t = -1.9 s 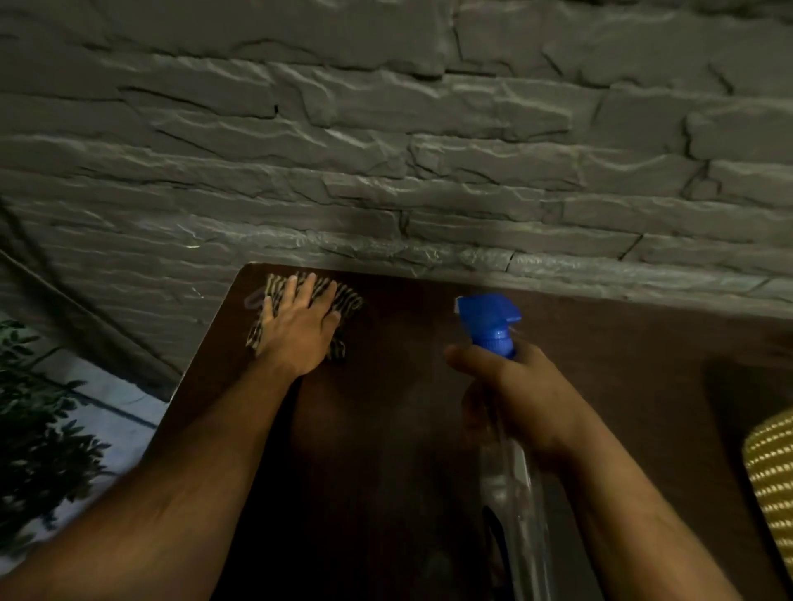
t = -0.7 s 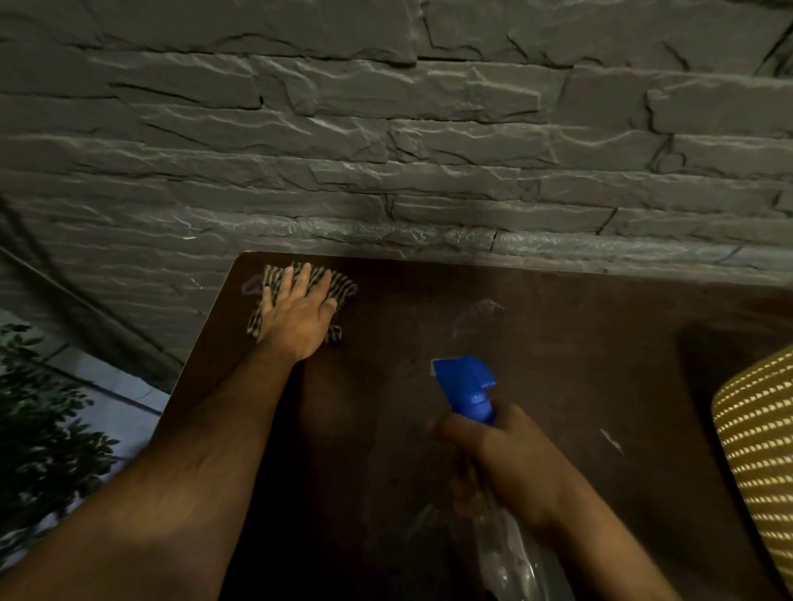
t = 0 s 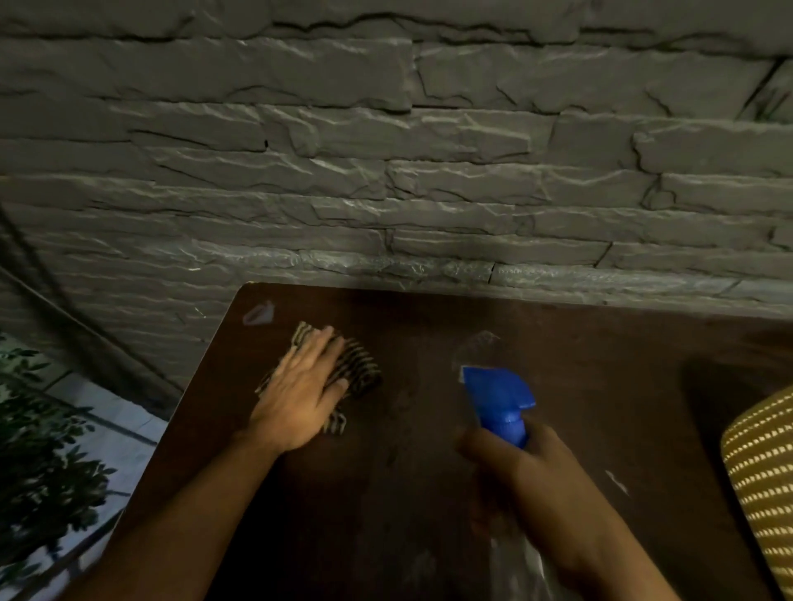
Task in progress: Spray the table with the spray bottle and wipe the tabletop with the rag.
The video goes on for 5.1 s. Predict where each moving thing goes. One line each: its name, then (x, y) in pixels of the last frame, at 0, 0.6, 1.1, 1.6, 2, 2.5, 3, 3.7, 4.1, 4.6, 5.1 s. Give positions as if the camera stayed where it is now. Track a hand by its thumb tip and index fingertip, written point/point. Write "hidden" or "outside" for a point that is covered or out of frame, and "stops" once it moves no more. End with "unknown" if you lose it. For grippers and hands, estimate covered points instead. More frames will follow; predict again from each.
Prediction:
striped rag: (325, 375) (383, 335) (353, 331) (348, 329) (350, 369) (331, 366) (331, 404) outside (359, 542) (336, 544) outside
clear spray bottle with blue nozzle: (515, 533) (506, 492) (514, 508) (527, 582) outside outside outside outside outside outside hidden
left hand: (344, 367)/(332, 328) (407, 323)/(379, 297) (377, 325)/(363, 296) (381, 328)/(373, 300) (376, 368)/(376, 333) (356, 365)/(350, 331) (370, 413)/(368, 370) outside/(416, 577) (395, 562)/(398, 497) (376, 580)/(383, 512) outside/(375, 565)
right hand: (448, 435)/(464, 441) (445, 439)/(467, 427) (449, 460)/(468, 440) (453, 477)/(468, 492) (446, 529)/(467, 550) outside outside outside outside outside outside

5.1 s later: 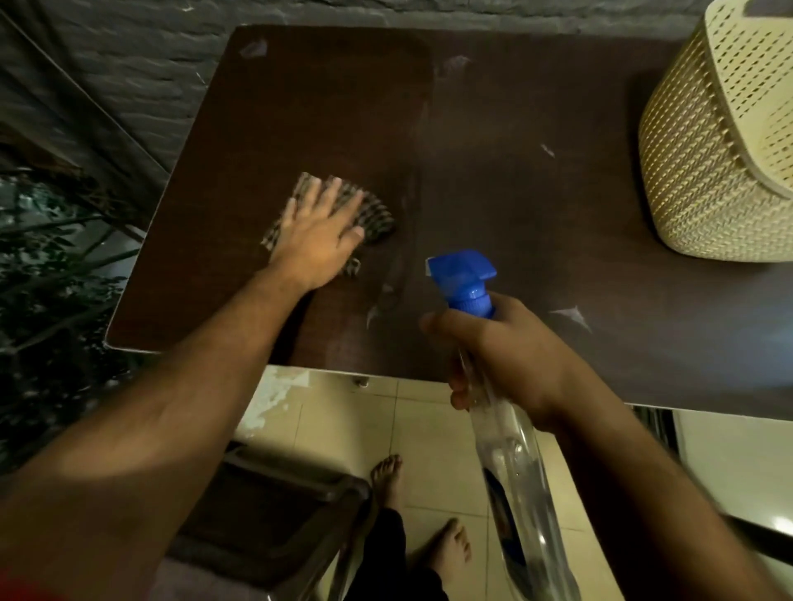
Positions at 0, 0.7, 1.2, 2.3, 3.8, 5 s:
striped rag: (328, 219) (362, 326) (363, 292) (386, 243) outside (394, 45)
clear spray bottle with blue nozzle: (501, 427) (510, 462) (518, 467) (532, 372) (489, 115) (512, 79)
left hand: (361, 229)/(359, 191) (371, 333)/(387, 292) (373, 275)/(380, 235) (382, 263)/(383, 225) (436, 56)/(434, 33) (416, 157)/(412, 145)
right hand: (421, 321)/(434, 321) (432, 359)/(443, 362) (444, 368)/(451, 370) (479, 263)/(469, 275) (448, 12)/(455, 28) outside

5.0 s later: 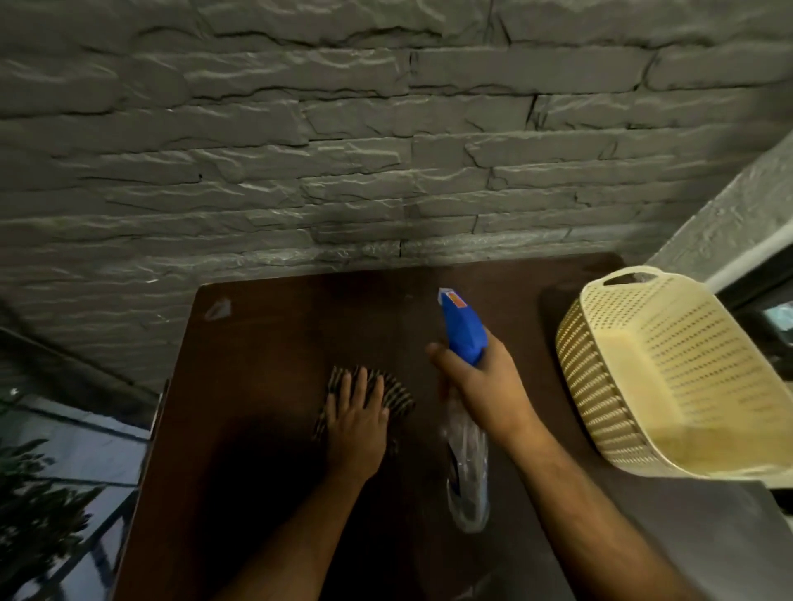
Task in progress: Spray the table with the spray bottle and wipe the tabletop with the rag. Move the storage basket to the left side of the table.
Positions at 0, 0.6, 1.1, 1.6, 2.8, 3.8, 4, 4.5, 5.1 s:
striped rag: (364, 401) (395, 488) (521, 544) (644, 548) (602, 541) stops
clear spray bottle with blue nozzle: (465, 427) (545, 538) outside outside outside stops
cream plastic storage basket: (669, 378) (669, 378) (669, 378) (669, 378) (653, 370) (614, 329) (584, 291) (394, 280) (246, 320)
left hand: (384, 411)/(376, 388) (395, 492)/(399, 467) (523, 531)/(511, 502) (642, 543)/(631, 503) (655, 413)/(582, 379) (584, 366)/(587, 333) (538, 319)/(540, 288) (289, 305)/(307, 282) (130, 349)/(153, 316)
right hand: (426, 351)/(443, 351) (496, 460)/(509, 426) (750, 567)/(747, 528) outside outside (776, 373)/(758, 357) (751, 332)/(749, 296) (477, 323)/(466, 291) (302, 348)/(296, 322)

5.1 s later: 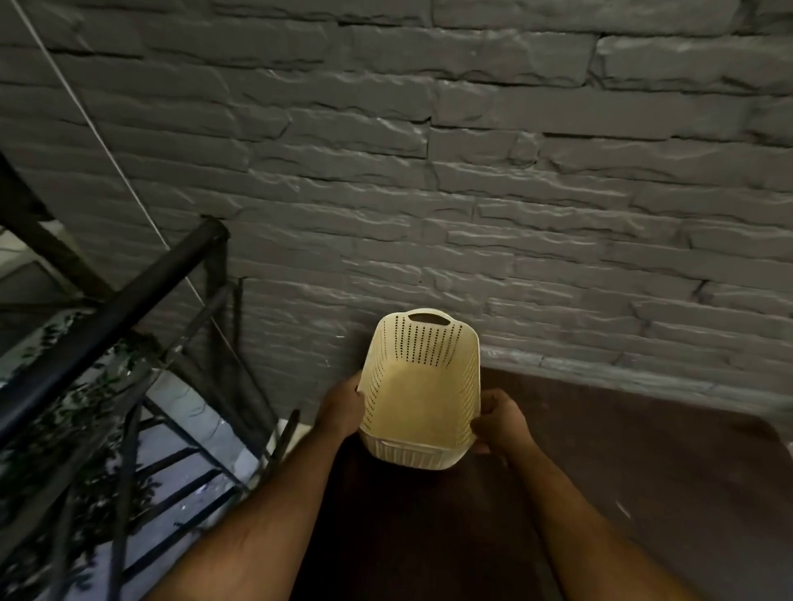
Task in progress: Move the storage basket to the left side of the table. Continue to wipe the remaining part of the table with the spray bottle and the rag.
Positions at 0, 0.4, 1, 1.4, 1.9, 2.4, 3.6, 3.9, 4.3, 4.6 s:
cream plastic storage basket: (419, 389) (410, 385) (399, 390) (399, 388) (399, 389) (388, 387) stops
left hand: (359, 394)/(372, 372) (352, 387)/(361, 372) (341, 393)/(352, 373) (342, 391)/(350, 375) (348, 388)/(340, 370) (499, 402)/(501, 386) outside outside outside outside
right hand: (476, 429)/(474, 407) (458, 426)/(456, 404) (445, 431)/(447, 405) (443, 431)/(447, 405) (444, 427)/(466, 396) (606, 418)/(617, 388) outside outside outside outside

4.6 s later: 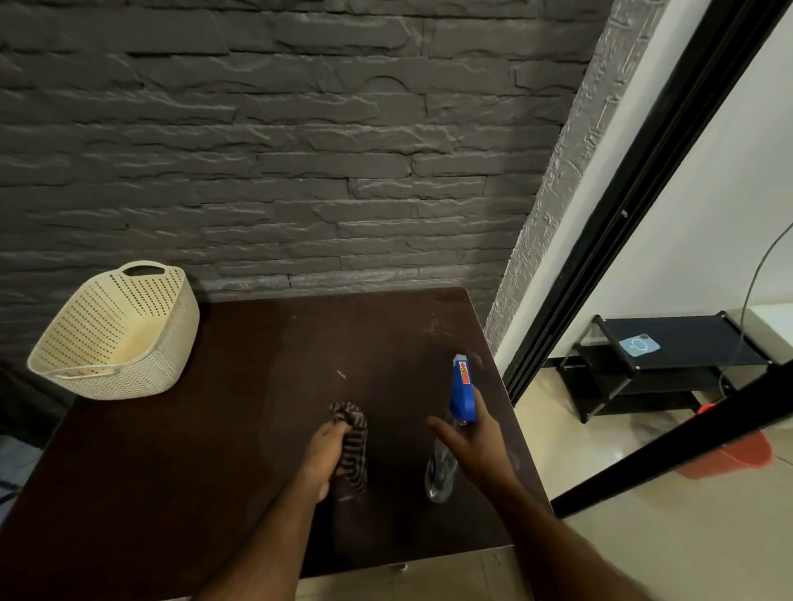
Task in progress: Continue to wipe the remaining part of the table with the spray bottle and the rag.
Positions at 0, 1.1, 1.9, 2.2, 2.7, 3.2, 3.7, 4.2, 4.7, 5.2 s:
striped rag: (351, 449) (223, 310) (241, 304) (236, 305) (239, 296) (262, 305) (267, 305) (284, 301) (305, 319) (286, 333)
clear spray bottle with blue nozzle: (450, 440) (297, 329) (304, 301) (313, 303) (313, 309) (315, 308) (325, 304) (330, 311) (334, 311) (318, 317)
left hand: (343, 425)/(355, 426) (233, 311)/(229, 308) (240, 302)/(236, 308) (230, 299)/(229, 304) (234, 293)/(234, 297) (275, 304)/(264, 299) (278, 309)/(264, 298) (308, 309)/(302, 295) (310, 334)/(321, 317) (284, 345)/(295, 326)
right hand: (427, 424)/(451, 385) (297, 318)/(302, 308) (305, 289)/(312, 288) (312, 298)/(319, 294) (308, 303)/(315, 299) (307, 303)/(312, 300) (319, 302)/(323, 299) (322, 311)/(327, 308) (324, 310)/(328, 308) (310, 314)/(314, 312)

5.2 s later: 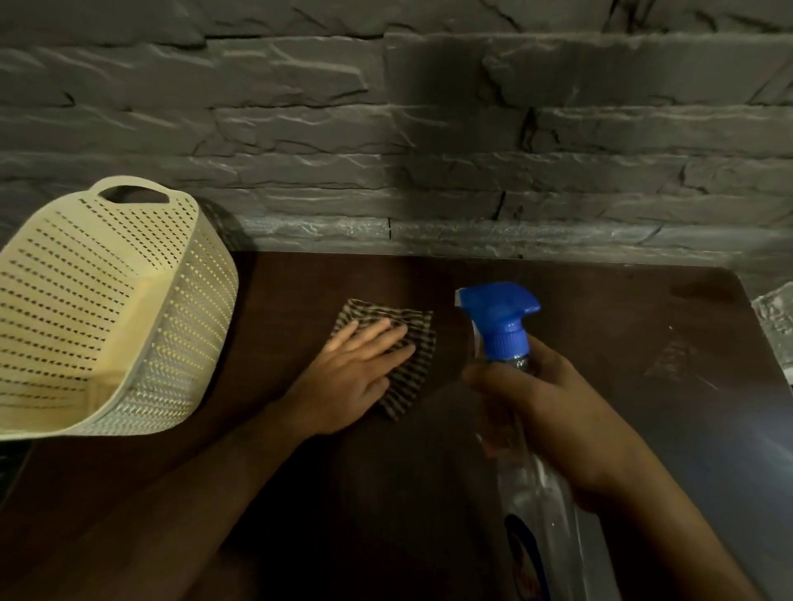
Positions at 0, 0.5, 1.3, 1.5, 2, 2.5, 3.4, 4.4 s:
striped rag: (384, 351) (326, 316) (370, 443) (311, 353) (303, 358) (313, 395) (246, 517) (248, 550)
clear spray bottle with blue nozzle: (528, 459) (503, 494) outside outside outside outside outside outside
left hand: (377, 360)/(397, 322) (339, 336)/(352, 301) (371, 484)/(397, 431) (333, 365)/(331, 323) (343, 377)/(340, 334) (347, 411)/(347, 363) (279, 538)/(278, 478) (289, 573)/(287, 508)
right hand: (465, 374)/(469, 358) (447, 374)/(458, 357) (474, 543)/(479, 511) (484, 580)/(487, 537) outside outside outside outside

